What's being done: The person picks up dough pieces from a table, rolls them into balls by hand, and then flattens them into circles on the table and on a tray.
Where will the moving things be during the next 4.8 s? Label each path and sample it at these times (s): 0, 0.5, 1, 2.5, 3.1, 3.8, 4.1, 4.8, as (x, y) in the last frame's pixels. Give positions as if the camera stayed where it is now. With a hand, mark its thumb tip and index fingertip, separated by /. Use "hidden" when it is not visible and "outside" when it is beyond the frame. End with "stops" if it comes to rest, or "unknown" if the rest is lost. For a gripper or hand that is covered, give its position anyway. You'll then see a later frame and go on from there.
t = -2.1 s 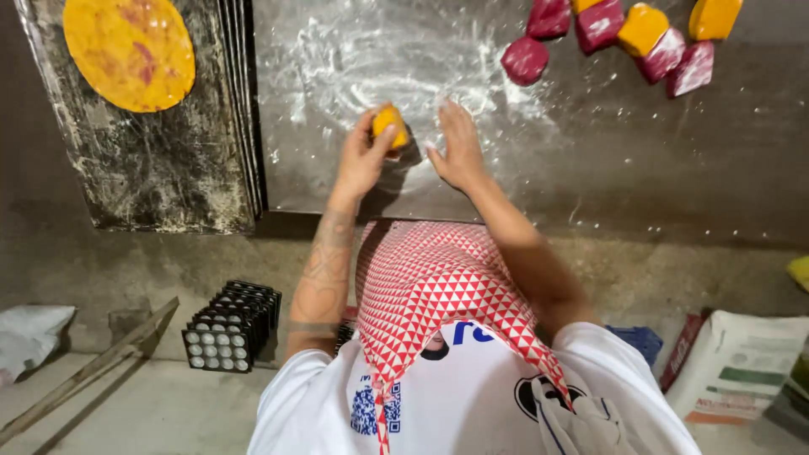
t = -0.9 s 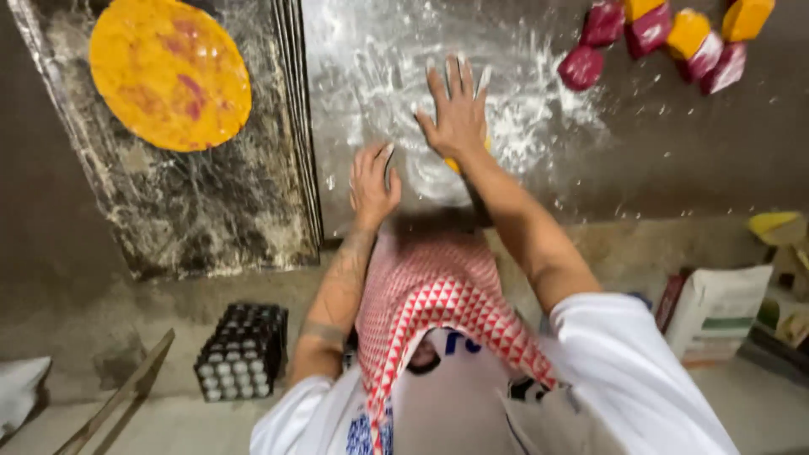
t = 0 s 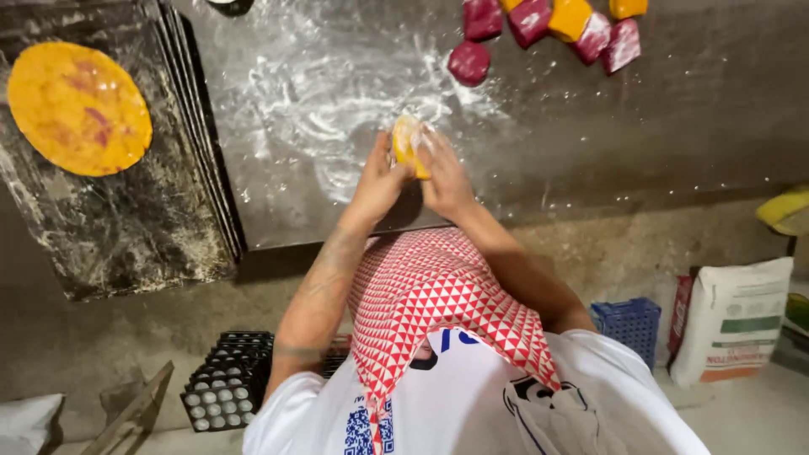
yellow dough piece: (410, 145) (391, 171) (357, 159) (425, 150) (363, 145) (234, 150) (196, 210) (323, 165)
purple dough piece: (469, 63) (469, 54) (448, 83) hidden (360, 153) hidden hidden hidden
left hand: (408, 162)/(396, 127) (407, 187)/(391, 158) (373, 181)/(356, 146) (401, 146)/(399, 92) (326, 179)/(322, 114) (190, 145)/(210, 92) (148, 202)/(185, 168) (294, 159)/(312, 135)
right hand: (425, 175)/(418, 140) (463, 76)/(485, 32) (442, 102)/(448, 66) (439, 145)/(436, 108) (343, 164)/(355, 126) (275, 183)/(279, 134) (387, 149)/(422, 118) (362, 155)/(367, 111)

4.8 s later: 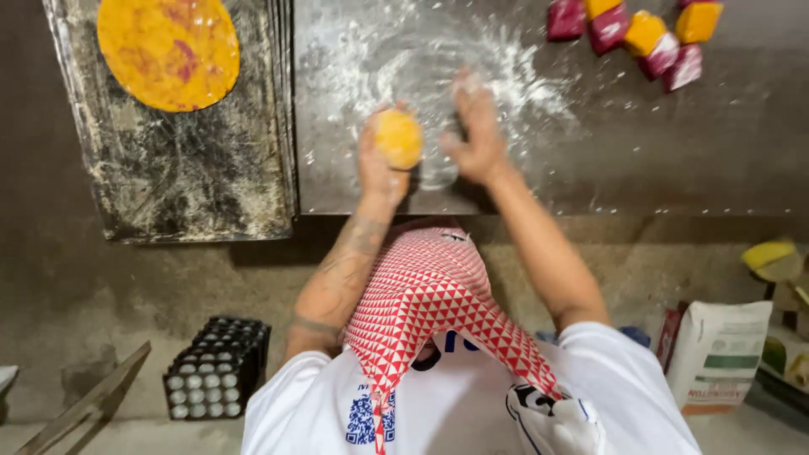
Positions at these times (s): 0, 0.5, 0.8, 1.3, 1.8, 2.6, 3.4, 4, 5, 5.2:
yellow dough piece: (397, 138) (548, 133) (529, 122) (430, 126) (396, 145) (472, 142) (529, 135) (415, 152) (464, 130) (507, 132)
left hand: (372, 127)/(390, 108) (542, 113)/(563, 61) (502, 105)/(525, 47) (410, 116)/(446, 61) (360, 90)/(398, 43) (431, 105)/(460, 58) (511, 146)/(501, 65) (384, 131)/(411, 59) (429, 100)/(471, 52) (468, 117)/(500, 67)
right hand: (442, 131)/(455, 88) (546, 140)/(574, 99) (525, 138)/(561, 94) (423, 138)/(452, 97) (384, 156)/(407, 121) (465, 151)/(498, 111) (502, 152)/(532, 110) (400, 150)/(429, 112) (462, 136)/(488, 96) (491, 126)/(514, 86)

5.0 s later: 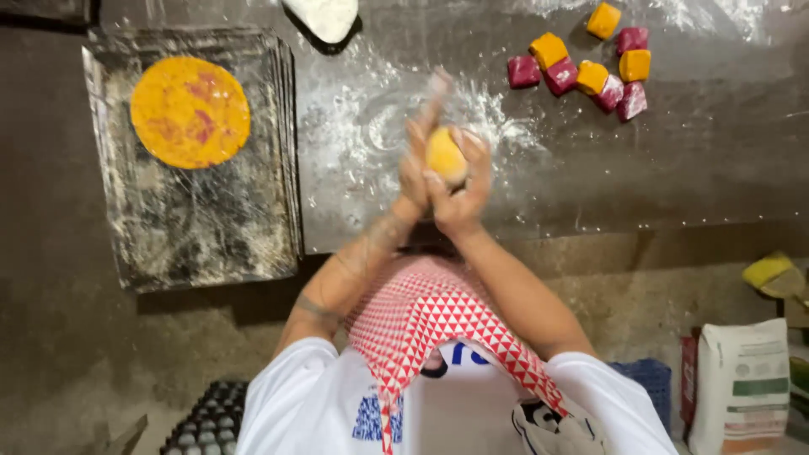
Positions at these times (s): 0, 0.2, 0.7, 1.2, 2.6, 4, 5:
yellow dough piece: (445, 155) (483, 155) (517, 140) (463, 142) (383, 213) (401, 197) (504, 178)
left hand: (412, 131)/(445, 94) (447, 145)/(472, 106) (484, 142)/(504, 91) (421, 135)/(441, 87) (358, 208)/(379, 193) (388, 173)/(409, 119) (482, 183)/(482, 124)
right hand: (442, 159)/(462, 126) (467, 150)/(483, 118) (497, 139)/(516, 96) (448, 156)/(472, 110) (432, 177)/(426, 146) (381, 189)/(411, 152) (501, 191)/(509, 145)

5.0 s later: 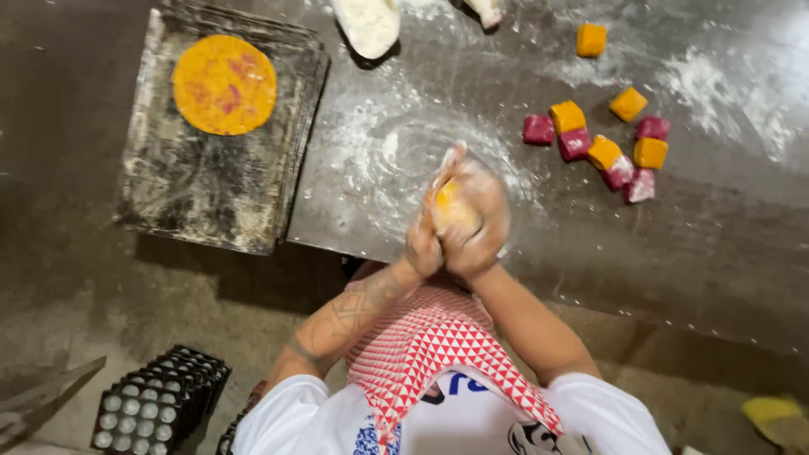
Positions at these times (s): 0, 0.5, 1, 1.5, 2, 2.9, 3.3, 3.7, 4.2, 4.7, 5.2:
yellow dough piece: (454, 209) (378, 202) (313, 200) (304, 247) (470, 190) (380, 216) (357, 215) (414, 208) (476, 200) (429, 220) (420, 204)
left hand: (430, 207)/(447, 155) (356, 188)/(391, 155) (290, 176)/(320, 166) (285, 230)/(306, 219) (429, 199)/(447, 172) (360, 212)/(388, 166) (335, 189)/(371, 156) (383, 191)/(414, 163) (439, 184)/(462, 158) (412, 183)/(447, 186) (346, 193)/(338, 168)
right hand: (446, 219)/(465, 179) (363, 211)/(380, 176) (380, 208)/(401, 181) (353, 174)/(368, 141) (479, 193)/(481, 170) (368, 227)/(392, 194) (351, 213)/(374, 184) (397, 209)/(417, 180) (458, 207)/(476, 178) (413, 216)/(423, 193) (378, 169)/(396, 138)

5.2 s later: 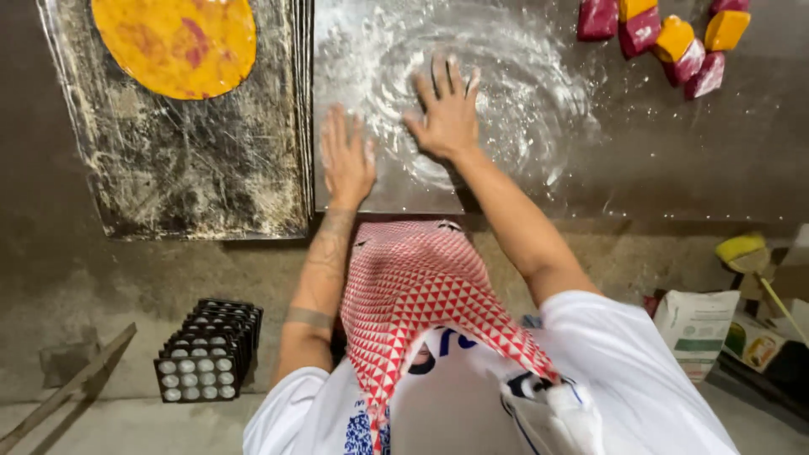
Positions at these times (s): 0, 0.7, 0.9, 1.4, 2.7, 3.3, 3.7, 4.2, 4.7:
yellow dough piece: (471, 146) (449, 119) (458, 134) (466, 123) (460, 121) (461, 113) (460, 116) (471, 111) (467, 111)
left hand: (370, 137)/(355, 107) (424, 124)/(425, 87) (457, 124)/(444, 107) (482, 114)/(469, 70) (417, 93)/(406, 57) (385, 117)/(377, 76) (408, 96)/(400, 60) (440, 106)/(422, 79) (419, 116)/(396, 85)
right hand: (409, 105)/(426, 57) (498, 61)/(520, 24) (507, 95)/(522, 56) (507, 121)/(518, 84) (471, 94)/(497, 54) (413, 110)/(428, 61) (479, 116)/(490, 82) (513, 125)/(509, 89) (498, 99)/(504, 64)

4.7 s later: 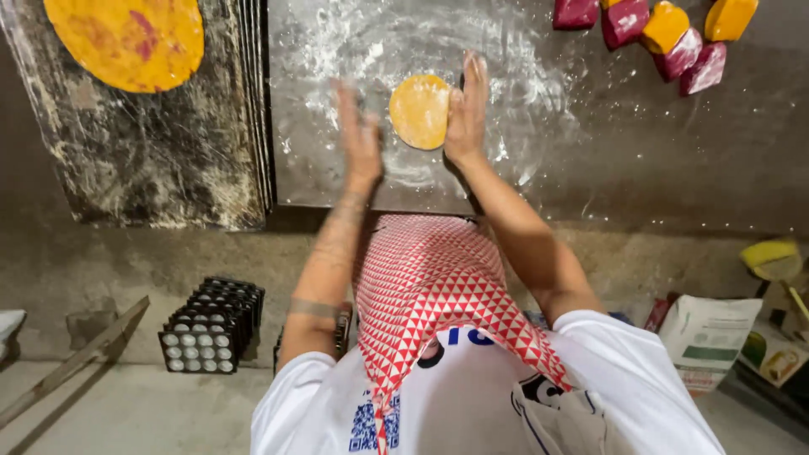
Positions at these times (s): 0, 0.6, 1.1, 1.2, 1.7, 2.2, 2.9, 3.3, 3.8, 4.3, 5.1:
yellow dough piece: (422, 111) (416, 108) (412, 95) (413, 108) (424, 101) (427, 100) (411, 102) (408, 106) (403, 109) (402, 108) (399, 89)
left hand: (374, 115)/(352, 83) (347, 108)/(328, 69) (353, 112)/(333, 70) (351, 105)/(328, 63) (459, 94)/(444, 42) (471, 82)/(457, 32) (386, 110)/(369, 96) (378, 117)/(360, 89) (330, 102)/(322, 75) (338, 111)/(325, 74) (339, 108)/(326, 68)
right hand: (452, 99)/(462, 62) (374, 95)/(387, 45) (358, 108)/(366, 58) (387, 108)/(400, 65) (495, 127)/(522, 93) (491, 125)/(519, 89) (445, 90)/(452, 79) (468, 102)/(460, 69) (384, 102)/(422, 65) (378, 78)/(408, 31) (343, 103)/(345, 53)

